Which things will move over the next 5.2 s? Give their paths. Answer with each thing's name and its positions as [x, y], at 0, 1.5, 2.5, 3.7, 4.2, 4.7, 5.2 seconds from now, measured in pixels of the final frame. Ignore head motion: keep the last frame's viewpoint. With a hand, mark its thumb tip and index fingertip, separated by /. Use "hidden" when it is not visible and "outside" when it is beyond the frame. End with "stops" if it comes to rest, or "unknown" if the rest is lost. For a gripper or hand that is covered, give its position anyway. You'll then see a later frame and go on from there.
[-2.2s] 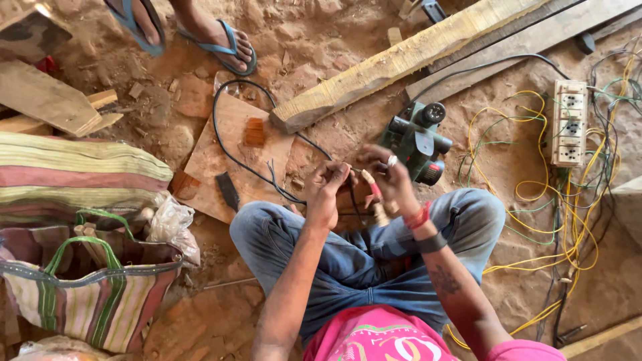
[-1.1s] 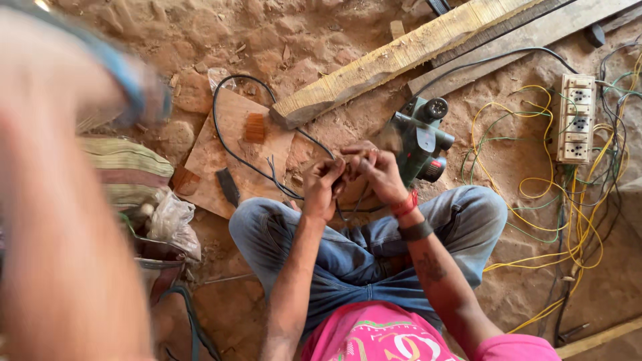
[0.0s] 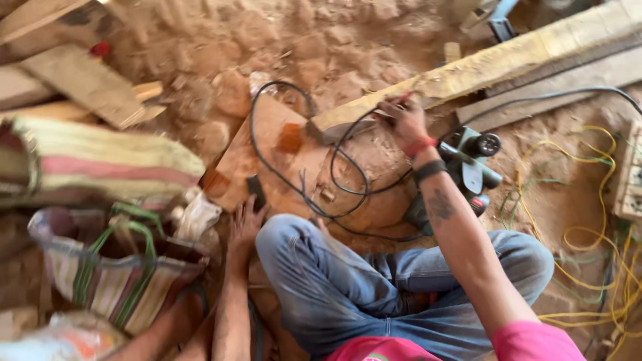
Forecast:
chisel with orange handle: [255, 193] [351, 68] [360, 70] [355, 76] [352, 78] [352, 82] [343, 84]
black power cable: [346, 189] [371, 202] stops
left hand: [264, 218]/[265, 201] [366, 74]/[364, 93] [375, 71]/[377, 87] [372, 76]/[369, 94] [369, 79]/[369, 97] [369, 82]/[366, 101] [361, 85]/[362, 101]
right hand: [385, 103]/[386, 100] [362, 107]/[378, 90] [363, 96]/[377, 91] [362, 103]/[379, 89] [360, 112]/[377, 94] [363, 107]/[378, 93] [355, 115]/[376, 93]

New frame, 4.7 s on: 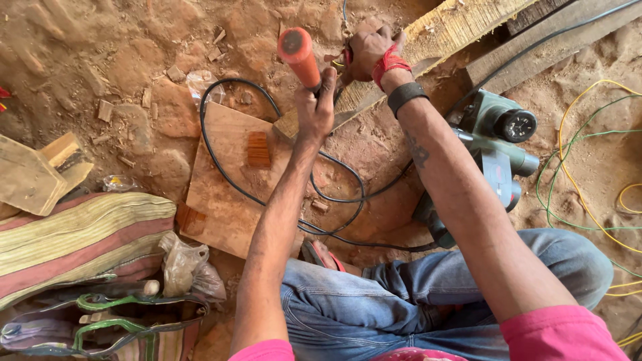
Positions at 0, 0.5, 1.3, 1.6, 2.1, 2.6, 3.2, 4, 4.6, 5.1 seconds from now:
chisel with orange handle: [309, 72] [297, 78] [303, 49] [306, 48] [311, 52] [314, 65] [301, 67] [315, 72] stops
black power cable: [371, 196] [370, 195] [369, 198] [369, 198] [369, 197] [370, 196] [371, 193] [367, 200] [399, 198] [393, 207]
left hand: [335, 60]/[338, 85] [325, 67]/[332, 86] [331, 37]/[340, 60] [333, 35]/[342, 59] [337, 37]/[345, 61] [337, 51]/[344, 65] [326, 56]/[331, 76] [373, 108]/[369, 98] [380, 218]/[380, 213] [391, 215]/[391, 213]
right hand: [340, 76]/[356, 49] [332, 90]/[353, 49] [338, 89]/[348, 65] [336, 90]/[345, 63] [335, 89]/[346, 63] [337, 90]/[350, 64] [332, 87]/[343, 61] [382, 110]/[393, 102] [413, 185]/[407, 171] [397, 216]/[391, 226]

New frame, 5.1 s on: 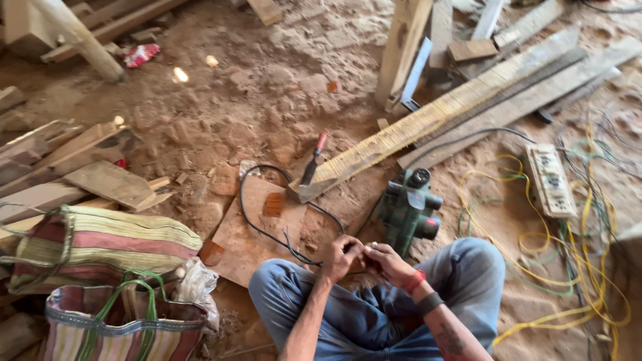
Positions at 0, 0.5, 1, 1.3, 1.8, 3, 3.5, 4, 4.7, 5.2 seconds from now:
black power cable: [361, 241] [356, 237] [360, 233] [360, 234] [356, 243] [364, 262] [380, 272] [393, 265] [346, 257] [342, 227]
left hand: [360, 245]/[361, 246] [342, 240]/[340, 243] [339, 225]/[342, 229] [341, 225]/[342, 228] [349, 233]/[335, 244] [367, 321]/[354, 339] [388, 300]/[382, 328] [364, 286]/[365, 315] [333, 223]/[333, 237] [315, 178]/[315, 183]
right hand: [365, 248]/[361, 258] [345, 259]/[345, 256] [346, 253]/[345, 246] [350, 255]/[345, 245] [362, 257]/[354, 256] [365, 322]/[360, 328] [407, 294]/[419, 317] [420, 269]/[427, 296] [356, 242]/[345, 242] [340, 209]/[338, 215]

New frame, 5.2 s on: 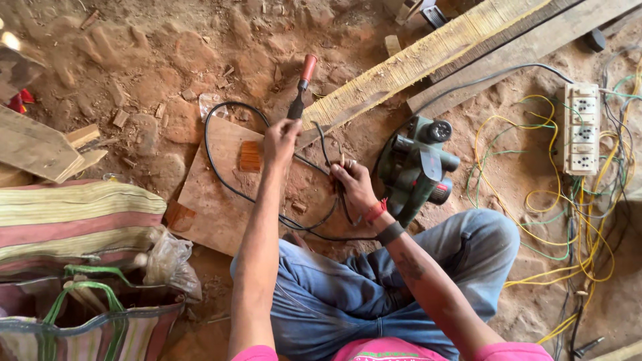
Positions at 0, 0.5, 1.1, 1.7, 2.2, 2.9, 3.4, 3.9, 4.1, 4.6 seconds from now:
chisel with orange handle: [301, 92] [303, 84] [292, 77] [305, 92] [313, 101] [302, 94] [307, 88] hidden hidden hidden
black power cable: [336, 186] [332, 165] [342, 184] [341, 187] [340, 186] [324, 185] [324, 185] [324, 185] [324, 185] [318, 192]
left hand: [301, 120]/[301, 126] [311, 92]/[294, 83] [306, 86]/[304, 78] [313, 101]/[313, 89] [319, 102]/[323, 97] [307, 107]/[310, 100] outside [345, 41]/[318, 2] [348, 41]/[320, 15] [333, 65]/[314, 63]
right hand: [333, 163]/[330, 169] [323, 138]/[326, 143] [325, 136]/[331, 141] [324, 137]/[329, 141] [323, 137]/[328, 141] [292, 100]/[296, 85] [293, 96]/[298, 86] [295, 109]/[294, 89] [324, 128]/[327, 119] [327, 136]/[324, 135]

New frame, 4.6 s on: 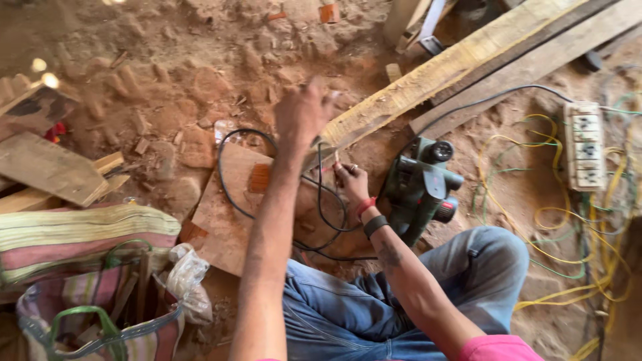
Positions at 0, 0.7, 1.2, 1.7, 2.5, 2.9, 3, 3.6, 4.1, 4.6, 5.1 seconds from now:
chisel with orange handle: hidden hidden [298, 137] [291, 103] [284, 130] [298, 131] [301, 135] [309, 137] [312, 123] [304, 121] [311, 121]
black power cable: [323, 213] [327, 207] [324, 198] [325, 193] [313, 205] [316, 207] [317, 208] [325, 213] [326, 212] stops
left hand: [337, 93]/[319, 91] [316, 135]/[303, 131] [301, 105]/[299, 107] [310, 92]/[293, 90] [306, 118]/[296, 119] [321, 121]/[310, 123] [324, 124]/[312, 126] [332, 128]/[321, 130] [338, 117]/[327, 119] [328, 113]/[318, 118] [335, 112]/[324, 118]
right hand: [333, 159]/[331, 158] [369, 149]/[370, 135] [397, 116]/[395, 108] [363, 131]/[354, 117] [326, 148]/[321, 138] [333, 146]/[343, 143] [332, 148]/[336, 153] stops

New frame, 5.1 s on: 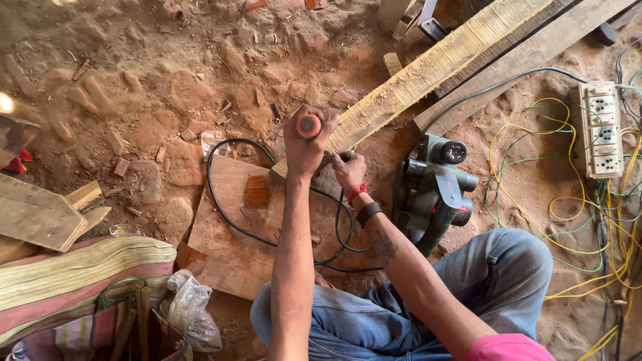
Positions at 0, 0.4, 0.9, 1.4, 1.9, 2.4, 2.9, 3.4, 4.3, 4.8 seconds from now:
chisel with orange handle: [309, 128] [316, 129] [314, 121] [323, 115] [315, 124] [306, 141] [297, 160] [268, 198] [250, 207] [250, 207]
black power cable: [338, 227] [338, 228] [335, 226] [333, 224] [333, 224] [332, 229] [331, 233] [383, 252] [403, 286] [407, 288]
black planer cord with frayed end: [209, 174] [209, 174] [209, 174] [209, 174] [209, 174] [209, 174] [209, 174] [209, 174] [206, 176] [214, 191]
left hand: [336, 117]/[323, 124] [341, 117]/[330, 123] [339, 112]/[329, 117] [340, 102]/[339, 91] [271, 92]/[260, 79] [375, 52]/[360, 13] [320, 112]/[300, 99] [269, 206]/[261, 197] [281, 209]/[258, 211] [322, 215]/[320, 210]
right hand: [330, 149]/[333, 156] [331, 148]/[332, 154] [330, 149]/[332, 157] [308, 124]/[311, 93] [294, 120]/[295, 114] [308, 127]/[305, 100] [321, 157]/[332, 146] [385, 187]/[380, 184] [454, 230]/[455, 228] [449, 231]/[447, 225]

